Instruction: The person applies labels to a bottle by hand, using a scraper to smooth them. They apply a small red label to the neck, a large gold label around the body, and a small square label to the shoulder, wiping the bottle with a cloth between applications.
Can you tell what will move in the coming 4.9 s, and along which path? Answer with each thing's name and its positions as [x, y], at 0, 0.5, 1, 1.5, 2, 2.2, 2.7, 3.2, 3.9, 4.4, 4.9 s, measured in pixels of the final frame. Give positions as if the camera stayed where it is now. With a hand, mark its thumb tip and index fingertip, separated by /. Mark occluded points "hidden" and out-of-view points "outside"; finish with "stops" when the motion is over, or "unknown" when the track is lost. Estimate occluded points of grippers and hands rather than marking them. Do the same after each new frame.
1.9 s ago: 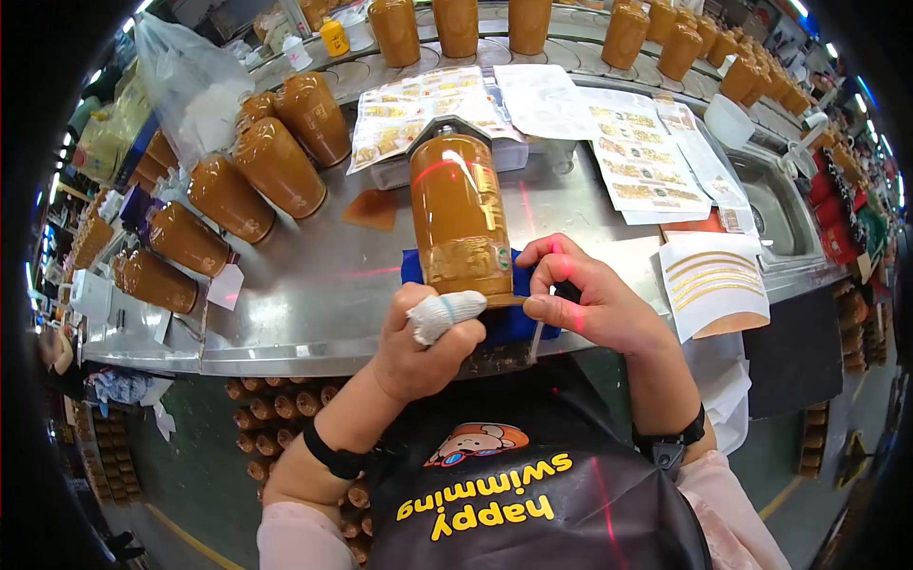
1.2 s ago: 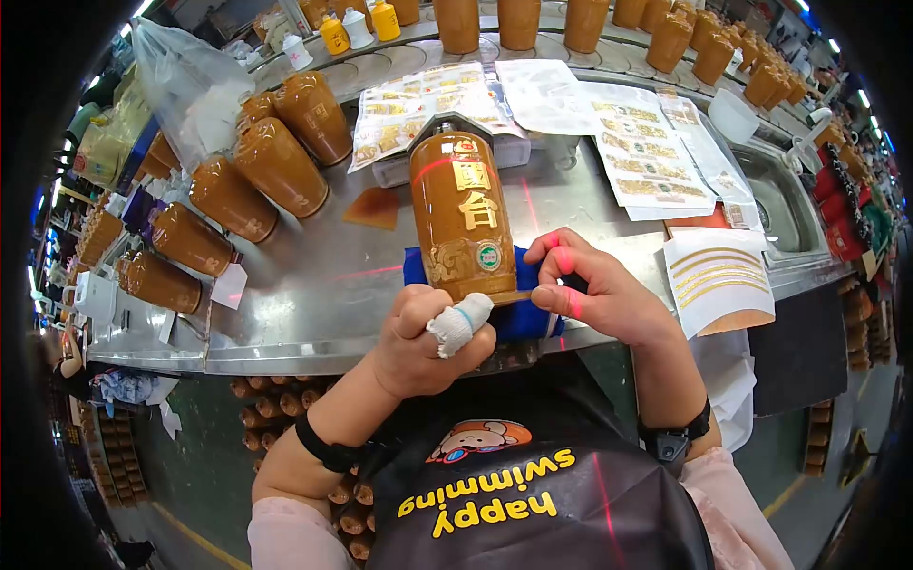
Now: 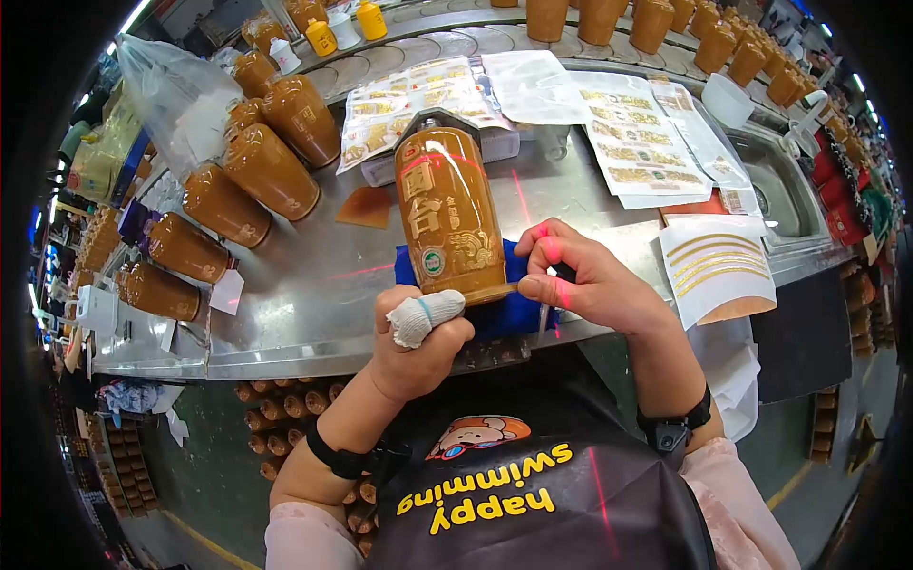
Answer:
thin gold strip label: [489, 294] [496, 293] [494, 292] [491, 293] [498, 291] [495, 292] [492, 295] [487, 297] [516, 290] [488, 294] [491, 294]
left hand: [458, 334]/[465, 332] [461, 330]/[474, 327] [461, 333]/[470, 333] [459, 334]/[467, 332] [462, 336]/[471, 331] [462, 334]/[474, 330] [461, 334]/[470, 334] [441, 320]/[442, 329] [483, 319]/[505, 312] [456, 329]/[469, 333] [485, 301]/[479, 263]
right hand: [521, 291]/[542, 287] [529, 297]/[552, 288] [523, 290]/[545, 285] [520, 294]/[545, 286] [526, 297]/[549, 284] [520, 294]/[543, 285] [521, 294]/[542, 286] [532, 306]/[559, 294] [528, 292]/[550, 286] [519, 293]/[542, 284] [520, 291]/[542, 285]

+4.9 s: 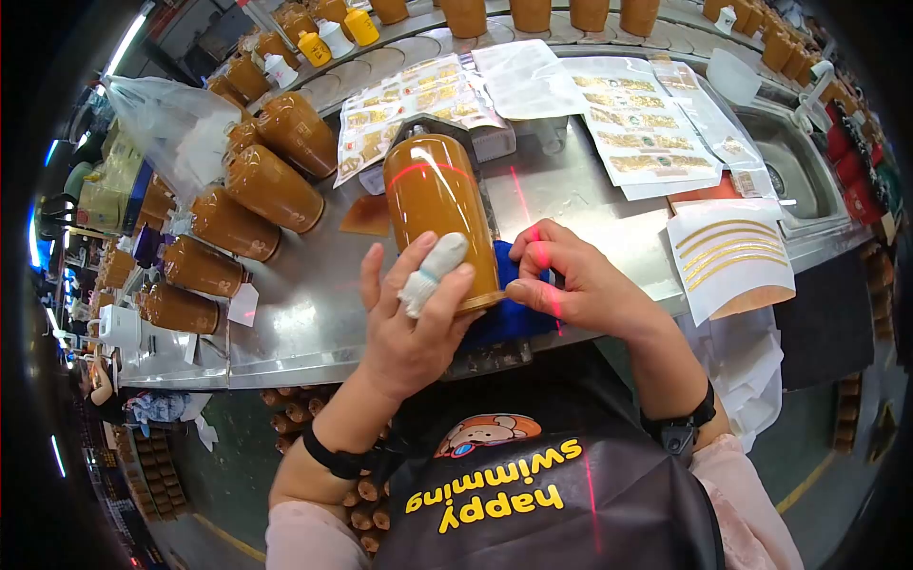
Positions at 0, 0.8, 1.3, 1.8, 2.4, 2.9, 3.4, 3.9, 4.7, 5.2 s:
thin gold strip label: [482, 301] [469, 305] [462, 308] [466, 307] [467, 305] [449, 314] [448, 312] [452, 307] [456, 312] [455, 318]
green scraper: [555, 278] [531, 293] [531, 291] [532, 294] [565, 239] [489, 294] [500, 299] [499, 301] [546, 277] hidden
left hand: [477, 308]/[465, 273] [465, 302]/[402, 244] [443, 339]/[421, 313] [441, 336]/[446, 335] [436, 338]/[446, 331] [460, 309]/[432, 253] [463, 310]/[407, 253] [451, 315]/[395, 259] [461, 314]/[389, 248] [449, 311]/[380, 251]
right hand: [513, 296]/[537, 288] [496, 316]/[513, 295] [495, 316]/[513, 295] [495, 316]/[513, 295] [541, 256]/[537, 218] [484, 268]/[487, 240] [494, 277]/[497, 249] [497, 279]/[495, 255] [552, 269]/[551, 236] [747, 156]/[738, 151]

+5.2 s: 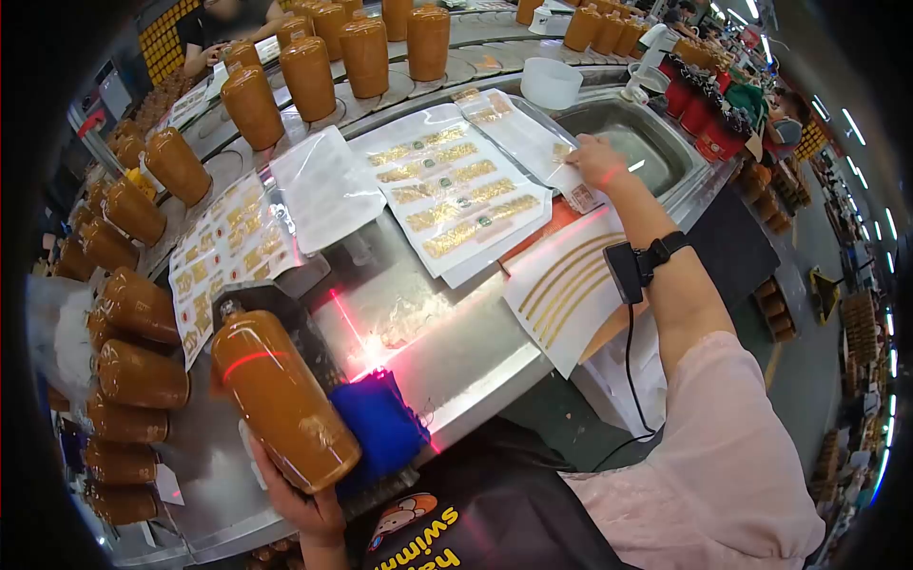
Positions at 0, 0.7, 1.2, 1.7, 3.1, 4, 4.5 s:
brown ceramic bottle: [282, 398] [284, 398] [274, 400] [263, 411] stops
thin gold strip label: [332, 475] [335, 480] [329, 476] [318, 484] stops
square gold character label: [564, 151] [503, 144] [307, 327] [257, 406] [252, 388] stops
left hand: [324, 475]/[246, 434] [325, 482]/[251, 436] [347, 474]/[243, 427] [257, 438]/[212, 383] [246, 394]/[215, 352] [245, 398]/[228, 349] [234, 399]/[227, 350]
right hand: [579, 165]/[569, 162] [496, 146]/[503, 143] [310, 306]/[317, 293] [259, 391]/[262, 373] [291, 418]/[243, 376] [290, 420]/[241, 384] [293, 422]/[248, 377]

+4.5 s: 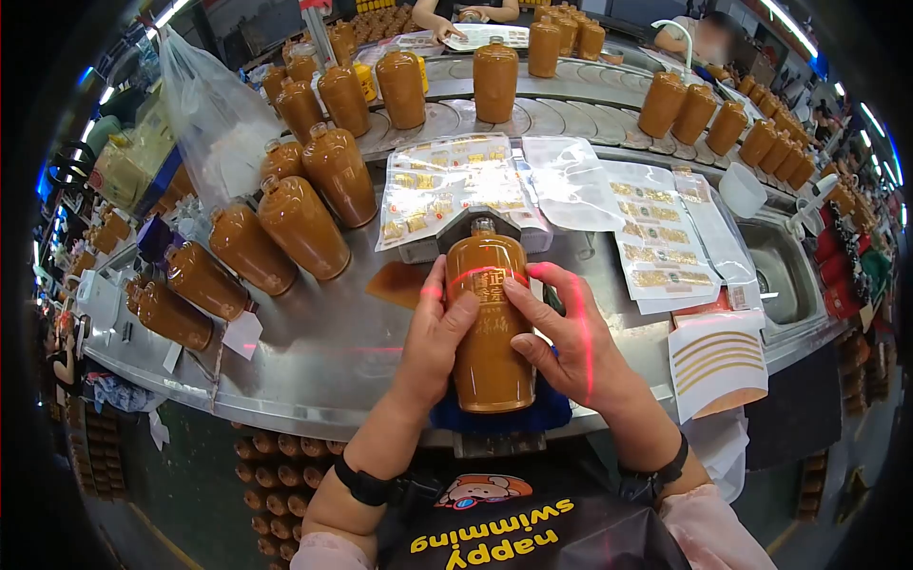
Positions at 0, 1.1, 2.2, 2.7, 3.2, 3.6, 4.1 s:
left hand: [471, 296]/[453, 257] [471, 274]/[463, 244] [469, 290]/[464, 277] [472, 283]/[462, 273] [470, 280]/[461, 272] [472, 287]/[465, 279] [477, 280]/[472, 270]

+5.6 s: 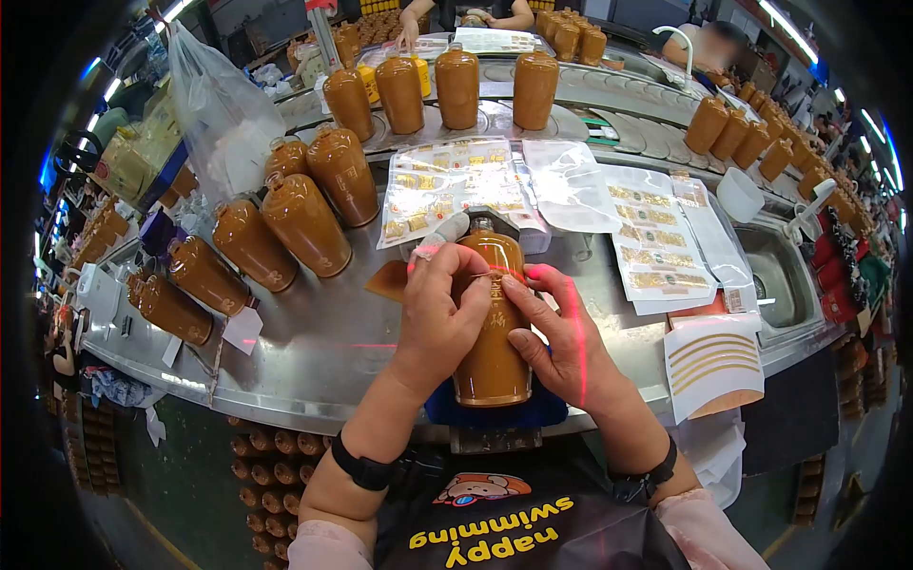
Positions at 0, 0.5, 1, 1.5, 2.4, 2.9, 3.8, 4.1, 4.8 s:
green scraper: [546, 299] [547, 299] [546, 299] [546, 298] [532, 262] [535, 264] [544, 269] [546, 271] [538, 286]
left hand: [480, 281]/[476, 272] [478, 277]/[473, 264] [480, 294]/[454, 252] [492, 292]/[452, 247] [485, 289]/[451, 246] [480, 293]/[451, 248] [472, 287]/[451, 248] [473, 289]/[449, 249] [465, 303]/[455, 268]

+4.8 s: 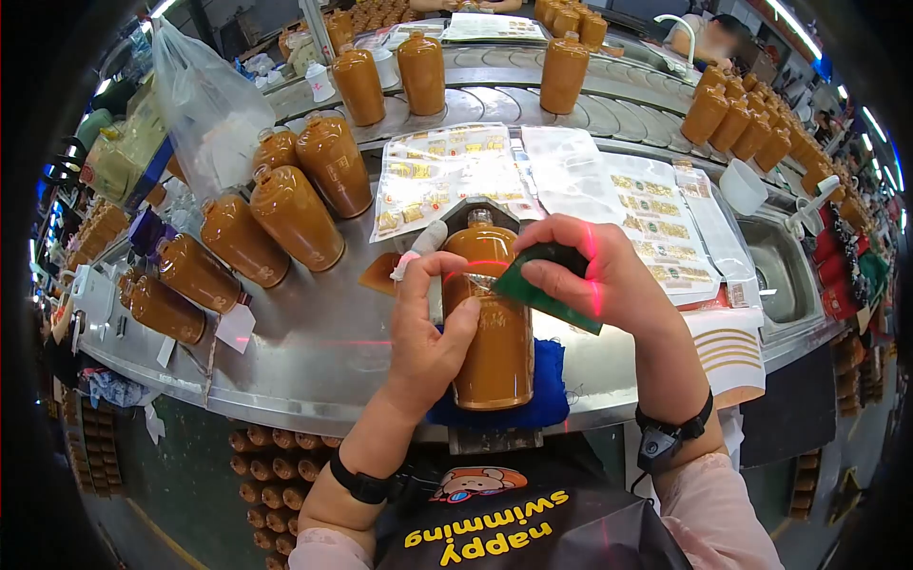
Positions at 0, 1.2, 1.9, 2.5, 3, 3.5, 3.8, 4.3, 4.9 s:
green scraper: [548, 286] [554, 320] [554, 305] [486, 235] [536, 299] [535, 211] [505, 297] [513, 379] [461, 251]
left hand: [469, 304]/[458, 266] [468, 317]/[457, 293] [496, 363]/[494, 330] [436, 327]/[420, 292] [457, 310]/[441, 261] [486, 322]/[478, 262] [500, 408]/[492, 345] [504, 405]/[454, 332] [501, 403]/[448, 329]
right hand: [530, 277]/[525, 250] [551, 290]/[552, 275] [553, 269]/[553, 254] [491, 238]/[489, 213] [532, 307]/[532, 285] [527, 215]/[535, 199] [511, 312]/[511, 291] [502, 373]/[487, 349] [463, 270]/[472, 251]

